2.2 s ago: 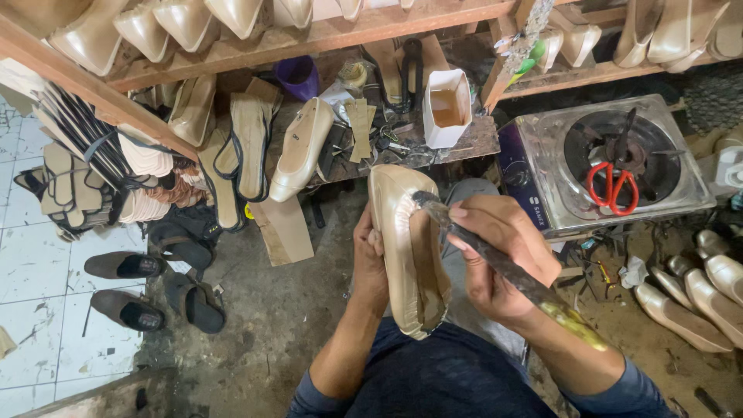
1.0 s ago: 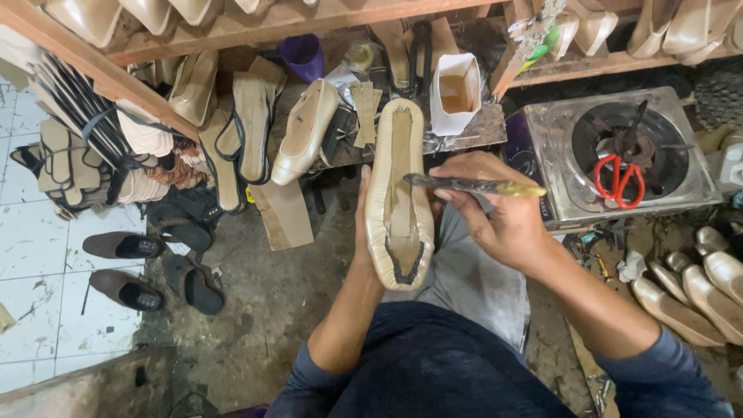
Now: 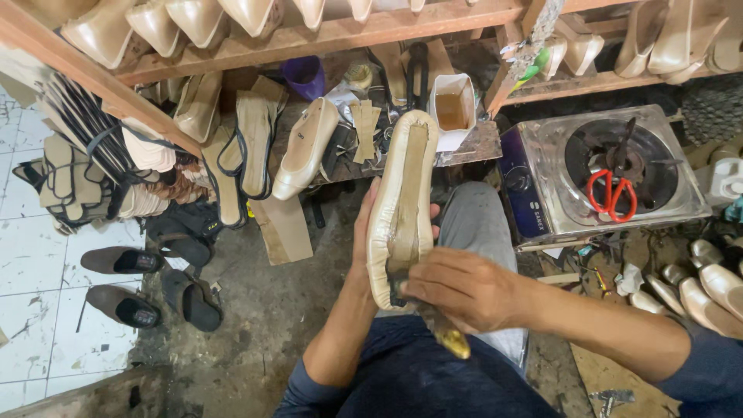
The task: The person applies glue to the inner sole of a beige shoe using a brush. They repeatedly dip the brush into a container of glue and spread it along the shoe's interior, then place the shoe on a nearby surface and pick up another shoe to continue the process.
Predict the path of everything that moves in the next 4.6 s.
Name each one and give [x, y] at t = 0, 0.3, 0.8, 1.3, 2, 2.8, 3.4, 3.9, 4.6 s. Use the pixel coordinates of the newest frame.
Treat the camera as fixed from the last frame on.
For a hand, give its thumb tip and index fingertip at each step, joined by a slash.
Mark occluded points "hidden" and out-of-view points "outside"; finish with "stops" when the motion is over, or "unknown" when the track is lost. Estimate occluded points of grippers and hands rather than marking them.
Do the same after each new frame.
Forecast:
glue brush: [432, 316] [431, 257] [464, 87] hidden hidden hidden hidden hidden hidden
beige flat shoe: [402, 209] [402, 215] [391, 206] [386, 206] [385, 222] [624, 196] [645, 29] [620, 29] [622, 31]
left hand: [372, 183]/[423, 185] [369, 185]/[408, 177] [348, 187]/[407, 169] [343, 190]/[369, 153] [356, 192]/[408, 195] [461, 218]/[488, 214] [387, 241]/[393, 228] [380, 232]/[392, 226] [386, 228]/[404, 224]
right hand: [425, 280]/[413, 265] [421, 233]/[418, 214] [475, 100]/[472, 93] [448, 120]/[453, 118] [452, 159]/[453, 104] [623, 259]/[647, 228] [631, 32]/[660, 20] [607, 38]/[641, 17] [608, 36]/[636, 26]

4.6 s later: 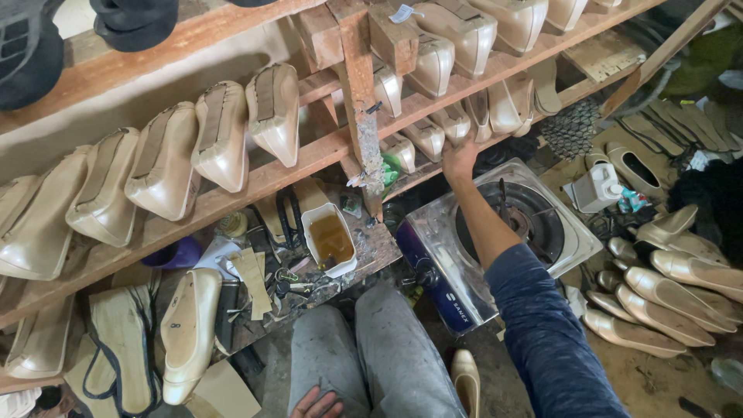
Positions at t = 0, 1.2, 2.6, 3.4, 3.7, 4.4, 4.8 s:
beige flat shoe: [503, 107] [506, 107] [368, 373] [346, 402] [351, 405] outside [327, 416]
beige flat shoe: [478, 114] [478, 114] [478, 114] [488, 115] [519, 122] [389, 393] [385, 390]
left hand: [308, 386]/[329, 367] [317, 381]/[337, 369] [346, 407]/[327, 337] [298, 408]/[309, 362] outside/[312, 363] outside/[317, 397] [296, 407]/[322, 363]
right hand: [442, 131]/[460, 117] [517, 109]/[541, 99] [479, 381]/[468, 357] [486, 106]/[487, 103] [532, 146]/[521, 140] outside/[426, 403] [535, 142]/[540, 124]

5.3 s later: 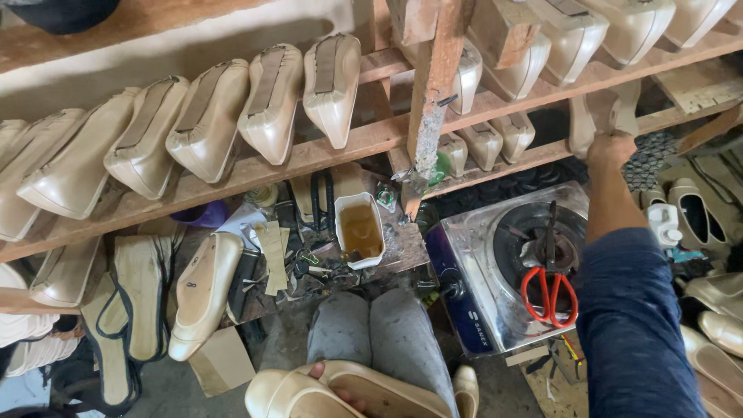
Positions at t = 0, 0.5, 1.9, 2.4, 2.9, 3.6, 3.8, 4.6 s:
beige flat shoe: [300, 398] outside outside outside outside outside outside outside
beige flat shoe: [385, 391] [379, 412] outside [380, 407] [542, 277] [530, 276] stops
beige flat shoe: [590, 122] [651, 241] [470, 286] [463, 272] stops
left hand: [310, 372]/[337, 352] outside/[317, 375] outside outside/[293, 410] outside outside/[293, 389] outside outside
right hand: [602, 114]/[618, 109] [676, 324]/[648, 278] [463, 305]/[503, 283] outside/[420, 383] [554, 292]/[580, 277] outside outside/[378, 404] [346, 247]/[352, 243]

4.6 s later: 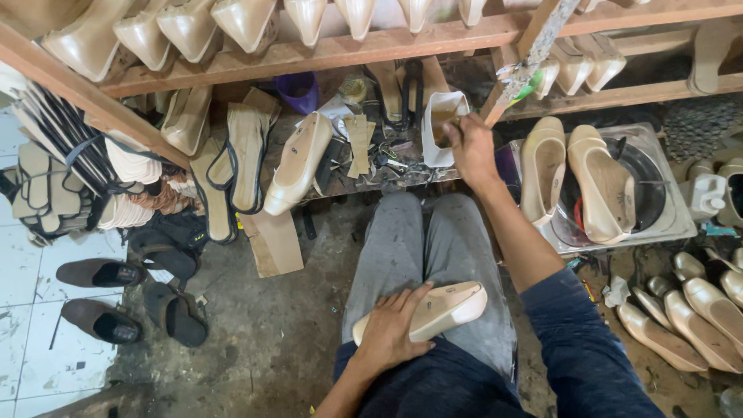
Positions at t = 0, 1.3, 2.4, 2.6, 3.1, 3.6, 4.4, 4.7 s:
glue brush: hidden [458, 116] [475, 110] [481, 109] [475, 101] [475, 102] [472, 117] [496, 100]
beige flat shoe: [424, 313] [367, 268] [387, 247] [396, 248] [416, 253] [423, 275] stops
left hand: [430, 350]/[428, 280] [330, 270]/[374, 252] [350, 239]/[399, 225] [357, 240]/[406, 230] [423, 265]/[395, 214] [443, 225]/[431, 204] [449, 149]/[440, 150] [448, 150]/[440, 150]
right hand: [446, 127]/[451, 126] [462, 126]/[462, 119] [470, 116]/[475, 109] [472, 114]/[479, 107] [467, 109]/[472, 100] [467, 113]/[472, 105] [479, 122]/[479, 113] [487, 96]/[496, 97]

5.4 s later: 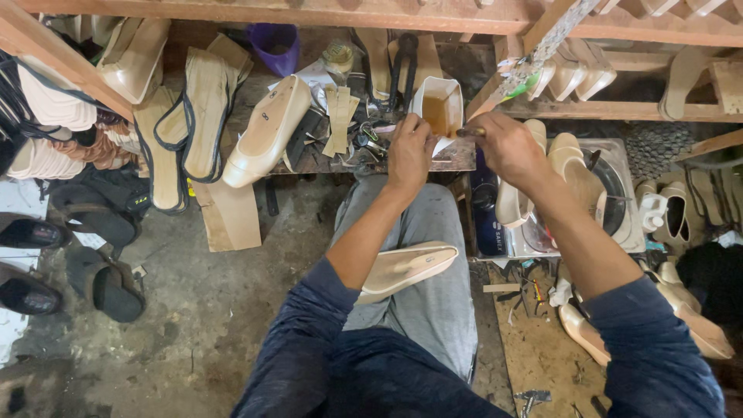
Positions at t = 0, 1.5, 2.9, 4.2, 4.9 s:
glue brush: [464, 132] [494, 108] [476, 130] [513, 105] [525, 109]
beige flat shoe: [399, 272] [385, 223] [400, 249] stops
left hand: [437, 141]/[429, 138] [347, 197]/[403, 198] [413, 228]/[399, 207] [436, 150]/[425, 89] [434, 147]/[422, 88]
right hand: [478, 134]/[475, 125] [480, 115]/[487, 111] [485, 143]/[472, 124] [497, 108]/[497, 104] [501, 108]/[502, 111]

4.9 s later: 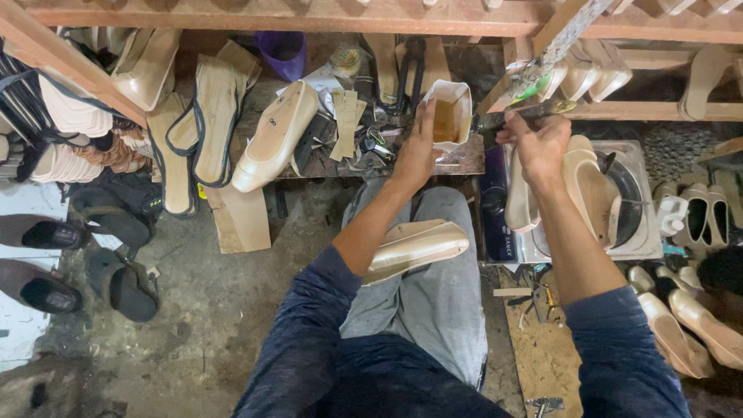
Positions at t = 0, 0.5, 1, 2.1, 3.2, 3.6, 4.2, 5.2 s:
glue brush: [534, 113] [485, 139] [531, 114] [487, 110] [499, 96] [503, 95] [507, 176] [476, 185]
beige flat shoe: [410, 250] [410, 250] [410, 250] [410, 250] [410, 250] [418, 256] [419, 214] [419, 213]
tan cardboard strip: [347, 123] [347, 123] [347, 123] [351, 117] [416, 126] [413, 121] [422, 197] [413, 209]
left hand: [441, 151]/[429, 92] [442, 151]/[428, 92] [442, 156]/[419, 90] [352, 137]/[342, 125] [397, 185]/[387, 174] [439, 244]/[430, 193] [370, 203]/[359, 186] [393, 207]/[359, 190]
right hand: [510, 112]/[511, 114] [486, 149]/[480, 136] [520, 111]/[516, 112] [475, 116]/[480, 102] [460, 121]/[503, 78] [464, 118]/[507, 80] [469, 197]/[513, 167] [450, 210]/[488, 166]

